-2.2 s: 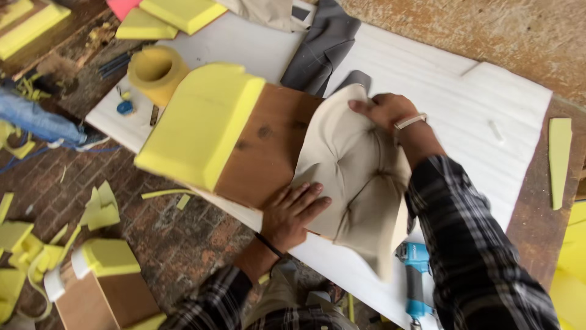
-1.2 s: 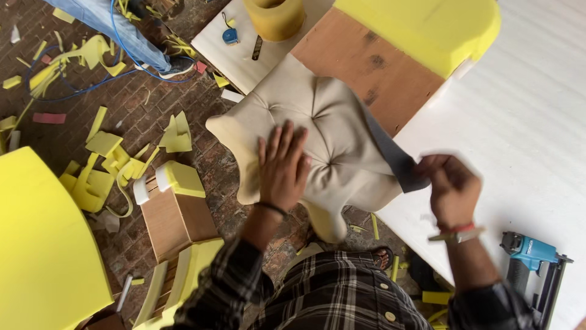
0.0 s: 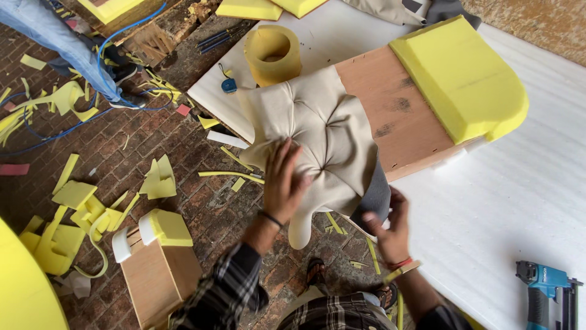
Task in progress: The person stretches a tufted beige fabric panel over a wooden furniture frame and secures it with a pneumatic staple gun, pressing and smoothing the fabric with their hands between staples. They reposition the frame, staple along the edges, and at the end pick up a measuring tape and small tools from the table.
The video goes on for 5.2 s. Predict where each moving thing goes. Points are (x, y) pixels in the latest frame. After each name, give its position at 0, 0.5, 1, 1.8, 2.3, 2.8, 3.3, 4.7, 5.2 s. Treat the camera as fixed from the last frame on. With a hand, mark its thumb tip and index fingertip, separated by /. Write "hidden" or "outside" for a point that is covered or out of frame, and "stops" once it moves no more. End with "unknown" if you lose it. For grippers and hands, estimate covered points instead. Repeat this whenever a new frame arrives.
tufted beige fabric panel: (311, 147) (304, 158) (314, 157) (329, 167) (325, 160) (327, 162) (315, 147) stops
blue pneumatic staple gun: (548, 293) (548, 293) (548, 293) (548, 293) (548, 293) (548, 293) (548, 293) (549, 284) (405, 248)
left hand: (307, 172)/(301, 147) (275, 224)/(281, 221) (323, 160)/(331, 155) (337, 183)/(345, 178) (338, 195)/(353, 190) (335, 204)/(349, 202) (341, 206)/(356, 166) (332, 193)/(345, 176) (330, 188)/(347, 174)
right hand: (368, 210)/(389, 191) (351, 231)/(351, 226) (338, 213)/(353, 193) (355, 210)/(354, 202) (352, 222)/(368, 205) (360, 233)/(363, 219) (336, 201)/(341, 197) (517, 275)/(581, 287) (407, 269)/(399, 226)

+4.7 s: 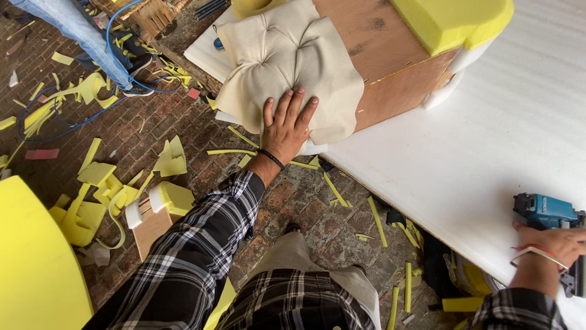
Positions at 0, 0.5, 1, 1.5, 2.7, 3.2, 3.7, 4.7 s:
tufted beige fabric panel: (288, 73) (287, 73) (284, 69) (285, 71) (285, 65) (285, 65) (289, 60) (289, 71)
blue pneumatic staple gun: (551, 229) (377, 182) (338, 152) (374, 168) (420, 162) (420, 162) (420, 162) (430, 168)
left hand: (310, 131)/(313, 99) (304, 120)/(316, 96) (300, 114)/(318, 92) (310, 127)/(313, 92) (335, 87)/(318, 52) (335, 85)/(323, 52) (339, 93)/(331, 59) (353, 112)/(353, 66)
right hand: (516, 222)/outside (387, 207)/(378, 161) (348, 170)/(332, 139) (375, 183)/(368, 150) (343, 83)/(355, 89) (350, 74)/(350, 80) (347, 96)/(360, 65) (399, 176)/(426, 163)

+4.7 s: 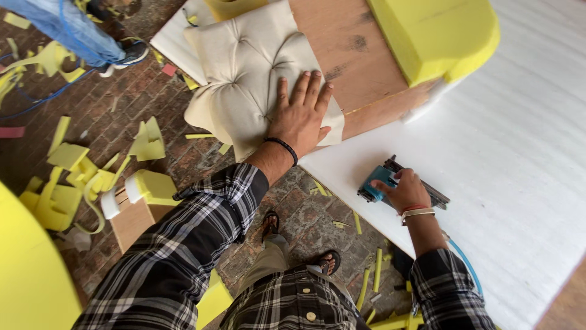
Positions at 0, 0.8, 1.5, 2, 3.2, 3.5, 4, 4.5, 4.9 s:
blue pneumatic staple gun: (398, 188) (370, 136) (378, 159) (377, 186) (376, 183) (375, 184) (346, 171) (337, 175) (325, 181)
left hand: (328, 130)/(329, 83) (331, 128)/(333, 82) (330, 130)/(333, 84) (327, 128)/(328, 83) (300, 161)/(317, 141) (303, 161)/(313, 139) (303, 159)/(320, 136) (300, 167)/(301, 145) (286, 148)/(278, 91)
right hand: (371, 186)/(398, 174) (367, 145)/(372, 151) (369, 170)/(376, 167) (338, 163)/(350, 144) (349, 187)/(375, 172) (360, 194)/(380, 170) (345, 182)/(345, 157) (336, 190)/(334, 161) (324, 193)/(320, 165)

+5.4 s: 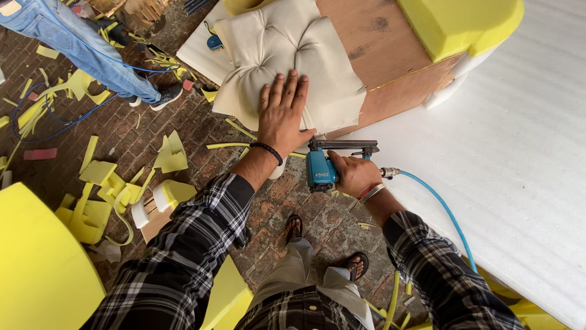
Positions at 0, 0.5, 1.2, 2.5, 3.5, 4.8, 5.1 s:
tufted beige fabric panel: (288, 73) (285, 70) (286, 76) (284, 67) stops
blue pneumatic staple gun: (337, 163) (407, 158) (396, 152) (396, 152) (408, 157) outside outside
left hand: (312, 131)/(303, 76) (319, 109)/(302, 71) (323, 54)/(314, 41) (332, 69)/(319, 41) (333, 71)/(321, 38) (339, 61)/(324, 31) (335, 59)/(325, 40)
right hand: (338, 178)/(332, 153) (390, 173)/(403, 143) (340, 41)/(343, 11) (330, 40)/(338, 42) (392, 169)/(406, 158) (351, 8)/outside (352, 16)/(379, 4)

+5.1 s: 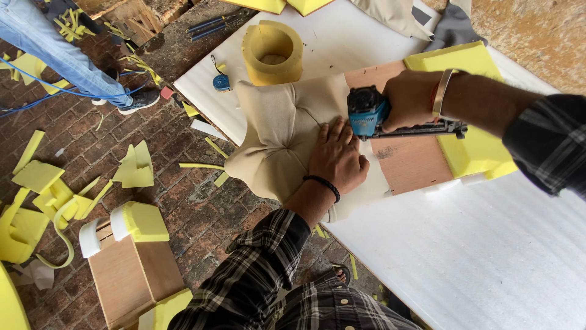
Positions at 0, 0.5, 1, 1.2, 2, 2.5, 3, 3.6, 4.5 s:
tufted beige fabric panel: (307, 147) (307, 148) (305, 149) (307, 150) (309, 156) (309, 158) (311, 160) (312, 160) (308, 154)
blue pneumatic staple gun: (389, 115) (392, 123) (385, 145) (393, 157) (381, 61) (363, 62) (380, 91) (430, 160) (437, 248)
left hand: (360, 156)/(350, 131) (365, 179)/(355, 150) (361, 179)/(352, 156) (364, 177)/(355, 152) (343, 113)/(339, 92) (345, 112)/(340, 93) (346, 111)/(340, 90) (345, 114)/(342, 97) (334, 105)/(335, 94)
right hand: (388, 131)/(413, 126) (390, 139)/(405, 131) (387, 157)/(406, 152) (401, 169)/(421, 167) (377, 79)/(405, 75) (361, 76)/(383, 70) (376, 104)/(397, 100) (412, 167)/(428, 144) (425, 254)/(432, 238)

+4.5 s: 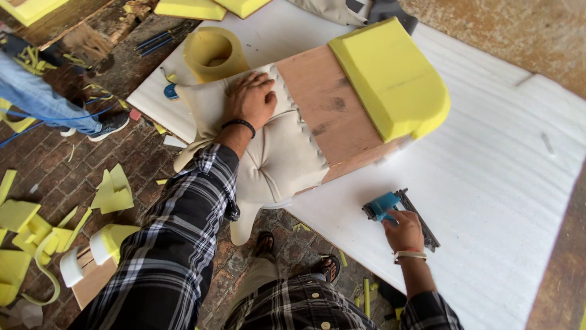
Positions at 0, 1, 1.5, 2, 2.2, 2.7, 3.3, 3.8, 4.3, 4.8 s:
wooden furniture frame with yellow foam: (319, 112) (352, 141) (370, 161) stops
tufted beige fabric panel: (256, 142) (302, 204) (331, 221) (321, 228) (320, 234) (308, 236) (320, 245) (316, 240) (328, 231) (334, 212)
blue pneumatic staple gun: (398, 215) (425, 264) stops
left hand: (271, 93)/(272, 82) (248, 155)/(255, 146) (247, 220)/(247, 197) (232, 202)/(237, 180) (303, 224)/(310, 223) (313, 245)/(325, 251) (308, 250)/(312, 252) (294, 257)/(293, 264) (306, 257)/(322, 256) (306, 249)/(324, 234)
right hand: (384, 221)/(389, 205) (357, 249)/(376, 236) (354, 295)/(352, 278) (285, 282)/(292, 261) (288, 272)/(303, 267) (311, 268)/(314, 258) (291, 287)/(312, 293) (283, 295)/(299, 288) (301, 260)/(307, 264) (311, 240)/(317, 238)

